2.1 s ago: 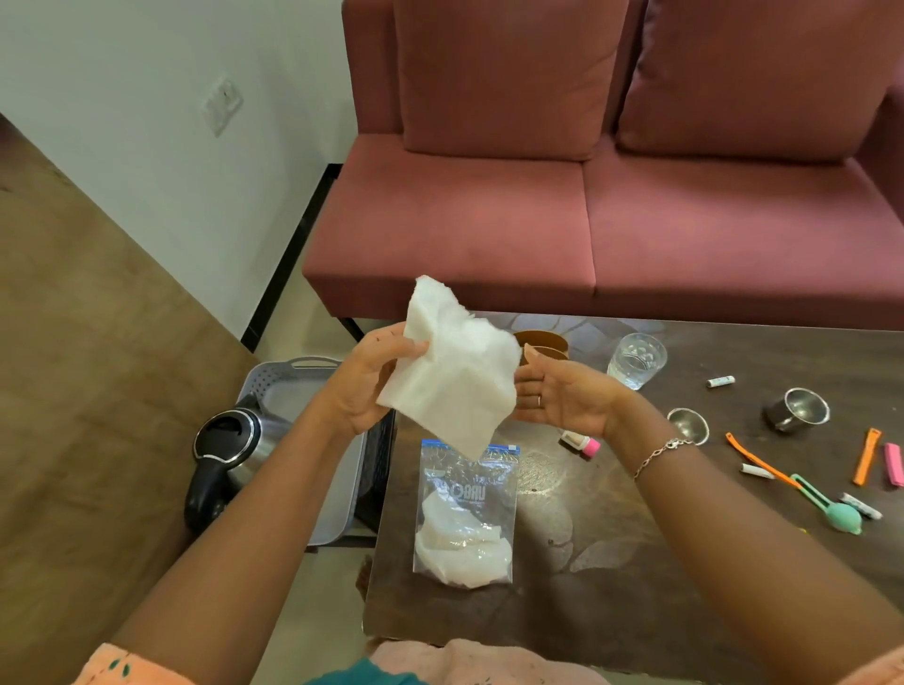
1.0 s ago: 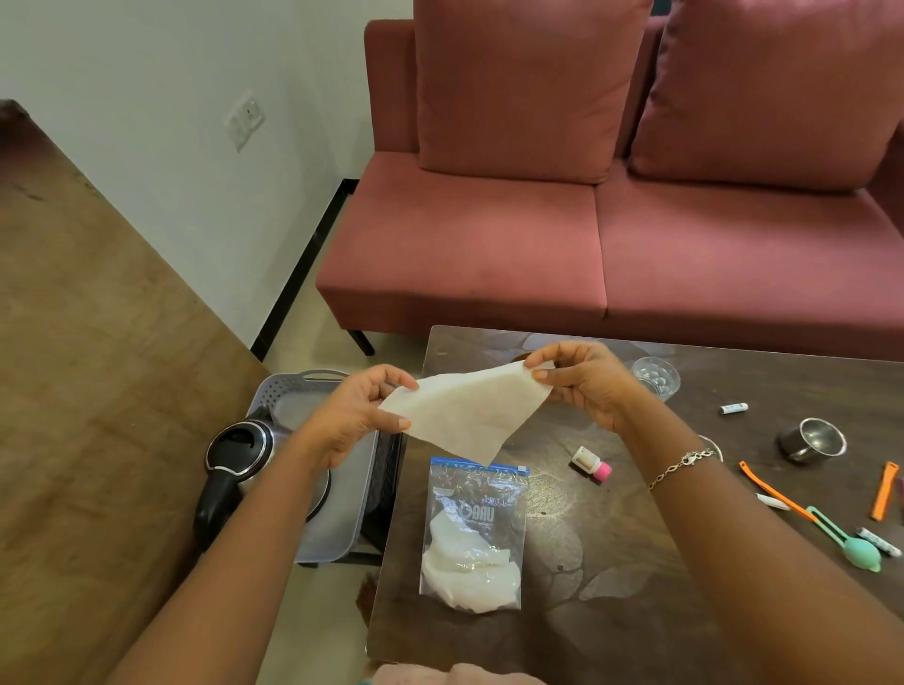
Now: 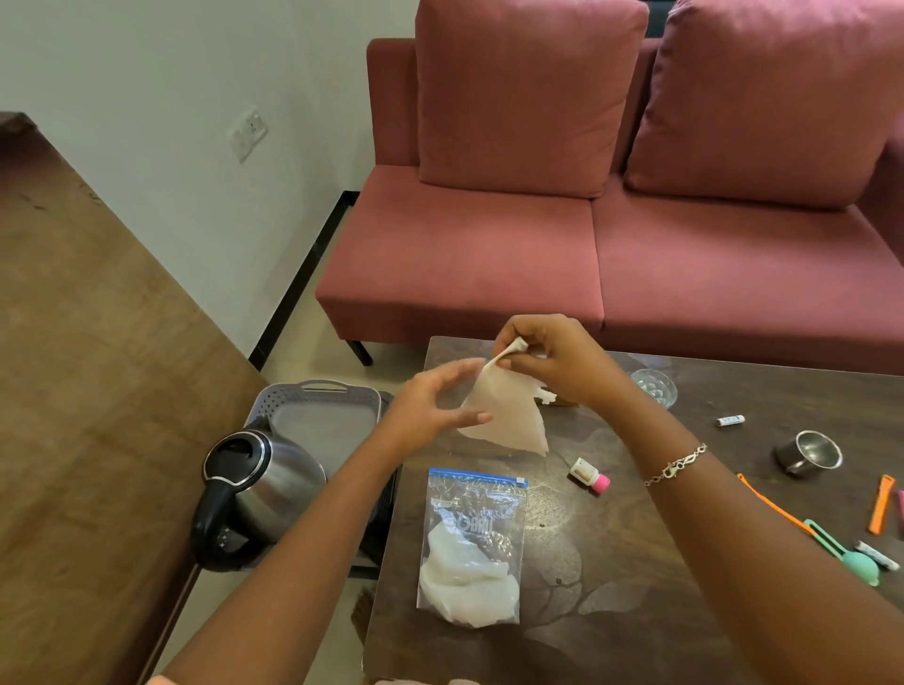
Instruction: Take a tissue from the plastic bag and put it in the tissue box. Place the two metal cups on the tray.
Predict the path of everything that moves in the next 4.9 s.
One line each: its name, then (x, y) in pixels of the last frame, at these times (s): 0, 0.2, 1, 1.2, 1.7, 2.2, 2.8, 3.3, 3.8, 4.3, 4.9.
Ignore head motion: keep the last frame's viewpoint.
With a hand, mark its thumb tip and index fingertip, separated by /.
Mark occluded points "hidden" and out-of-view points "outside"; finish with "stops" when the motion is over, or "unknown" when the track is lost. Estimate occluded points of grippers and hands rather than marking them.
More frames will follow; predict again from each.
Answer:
white tissue: (506, 405) (496, 412) (523, 377) (539, 355) (534, 380) stops
left hand: (491, 417)/(488, 364) (495, 407)/(501, 390) (509, 387)/(463, 336) (519, 382)/(508, 309) (523, 401)/(519, 347) (521, 413)/(513, 355) (540, 486)/(524, 419) (594, 566)/(572, 488) (672, 569)/(650, 505) (685, 481)/(670, 438) (667, 468)/(660, 468)
right hand: (499, 360)/(495, 358) (486, 353)/(480, 348) (553, 362)/(549, 353) (573, 339)/(565, 335) (558, 361)/(551, 360) (575, 379)/(563, 359) (593, 461)/(600, 415) (663, 526)/(672, 473) (800, 550)/(818, 513) (810, 485)/(813, 481) (783, 461)/(768, 460)

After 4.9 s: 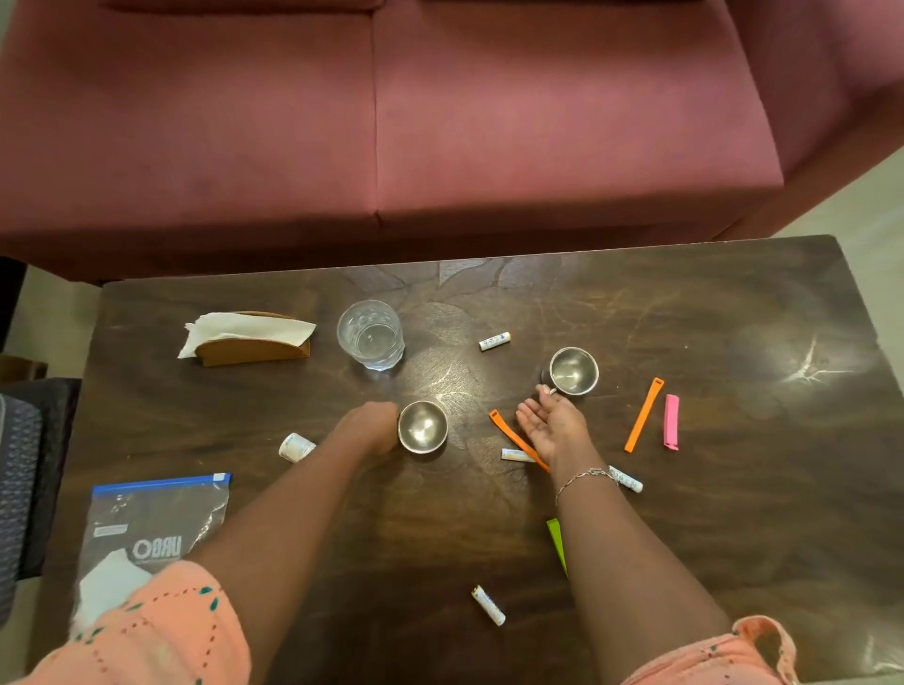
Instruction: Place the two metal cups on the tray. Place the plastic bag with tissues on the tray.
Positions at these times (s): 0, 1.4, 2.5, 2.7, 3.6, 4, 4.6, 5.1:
small steel cup: (422, 427) outside outside outside outside stops
small steel cup: (571, 373) (187, 557) outside outside outside stops
left hand: (393, 432)/(395, 427) outside outside outside outside outside outside (79, 651)/(93, 578)
right hand: (538, 392)/(528, 389) (165, 601)/(124, 636) outside outside outside outside (76, 511)/(91, 493) (181, 586)/(182, 587)

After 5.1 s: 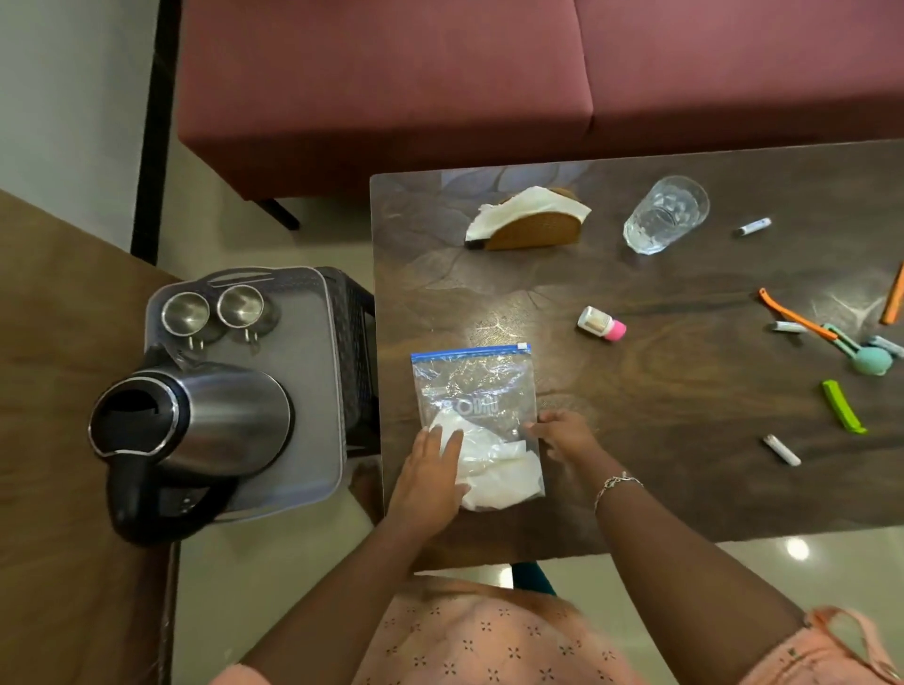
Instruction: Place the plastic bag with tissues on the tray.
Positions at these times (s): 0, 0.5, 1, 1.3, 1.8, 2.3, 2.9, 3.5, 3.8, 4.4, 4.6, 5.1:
clear zip bag with tissues: (479, 428) (489, 401) (508, 286) (514, 200) (596, 83) outside hidden hidden hidden hidden hidden hidden
left hand: (465, 476)/(456, 421) (466, 426)/(447, 378) (480, 183)/(478, 136) outside unknown
right hand: (526, 431)/(531, 430) (519, 395)/(528, 399) (591, 288)/(601, 296) (634, 113)/(637, 80) unknown

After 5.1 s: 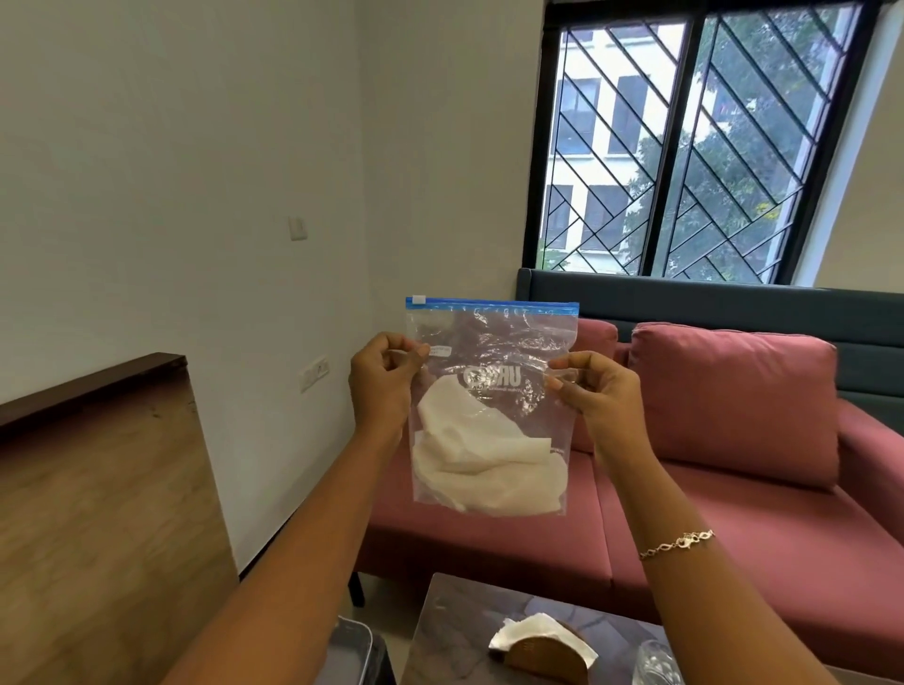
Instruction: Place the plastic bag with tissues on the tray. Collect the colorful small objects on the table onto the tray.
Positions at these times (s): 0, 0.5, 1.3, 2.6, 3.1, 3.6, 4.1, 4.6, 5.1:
clear zip bag with tissues: (492, 407) (418, 436) (286, 604) (266, 672) (259, 658) stops
left hand: (424, 350)/(417, 351) (349, 413)/(340, 406) (207, 579)/(204, 566) (192, 609)/(204, 583) (373, 648)/(350, 588) outside/(553, 679) outside outside outside
right hand: (545, 383)/(552, 367) (463, 430)/(468, 421) (299, 569)/(305, 570) (326, 629)/(331, 598) (414, 666)/(427, 603) outside outside outside outside

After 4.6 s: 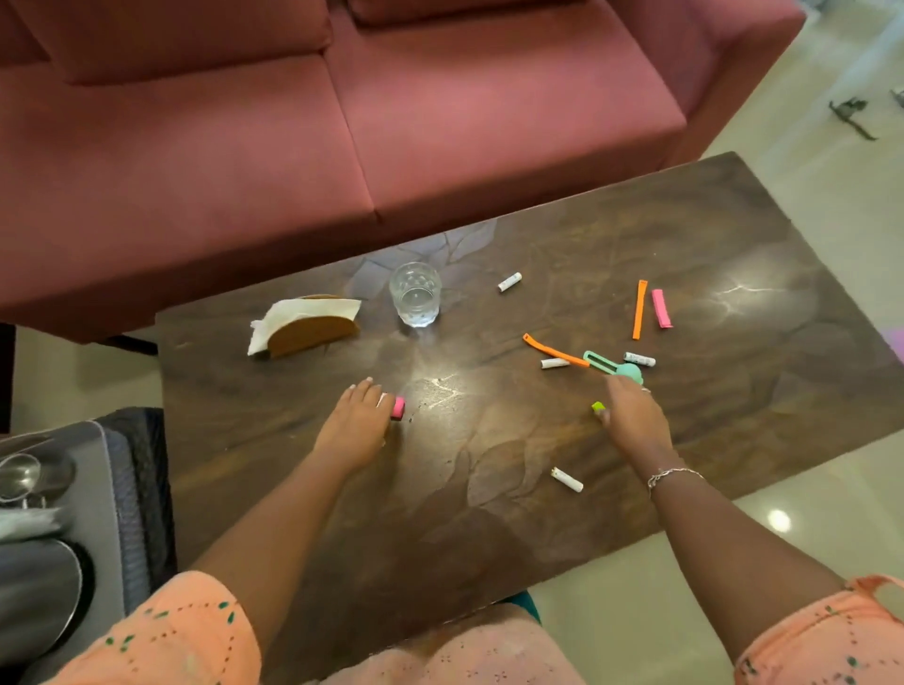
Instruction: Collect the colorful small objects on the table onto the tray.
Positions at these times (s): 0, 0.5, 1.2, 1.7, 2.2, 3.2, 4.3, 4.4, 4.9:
small white bottle with pink cap: (394, 408) hidden hidden (100, 548) (55, 644) (85, 633) stops
mint green scoop clip: (619, 370) (603, 369) (565, 367) (277, 437) (88, 585) (121, 596) (118, 587) stops
left hand: (381, 423)/(391, 386) (397, 397)/(407, 376) (361, 420)/(363, 406) (87, 562)/(80, 540) (49, 679)/(46, 663) (93, 640)/(60, 640) (451, 435)/(431, 397) (472, 426)/(460, 393) (549, 362)/(550, 352)
right hand: (605, 411)/(610, 392) (623, 376)/(620, 364) (576, 384)/(569, 366) (282, 449)/(266, 432) (44, 572)/(45, 577) (90, 568)/(86, 569) (542, 391)/(531, 363) (575, 387)/(566, 371) (563, 481)/(557, 455)

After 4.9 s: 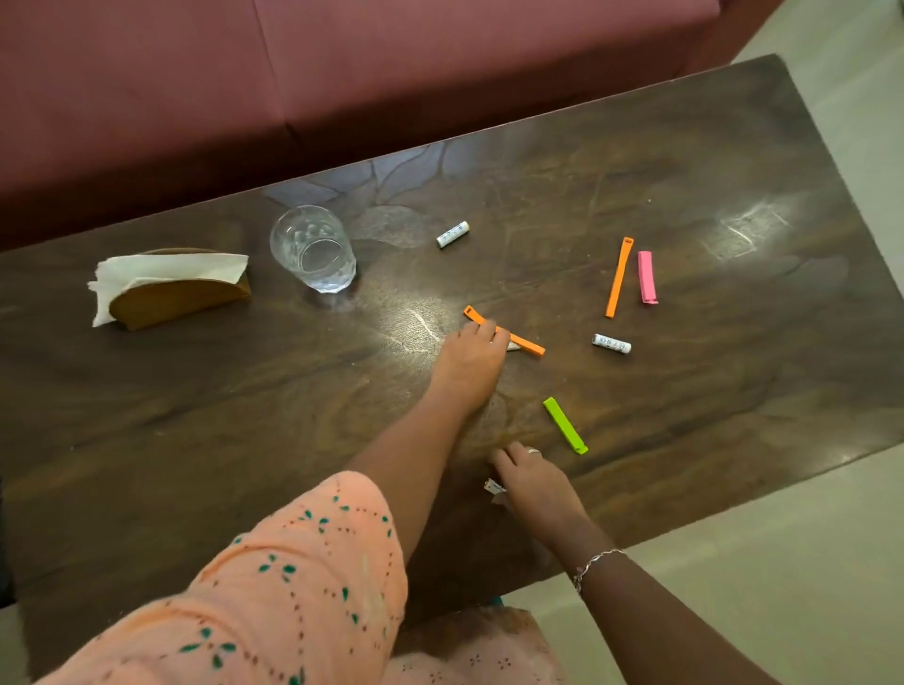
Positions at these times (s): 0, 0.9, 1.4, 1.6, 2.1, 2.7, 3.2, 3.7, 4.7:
white battery: (511, 346) (301, 407) outside outside outside outside outside outside outside
white battery: (494, 489) (367, 415) outside outside outside outside stops
left hand: (492, 349)/(495, 334) (292, 420)/(296, 412) outside outside outside outside outside outside (264, 484)/(213, 438)
right hand: (497, 497)/(494, 462) (368, 411)/(357, 394) outside outside outside outside outside outside (284, 445)/(273, 392)

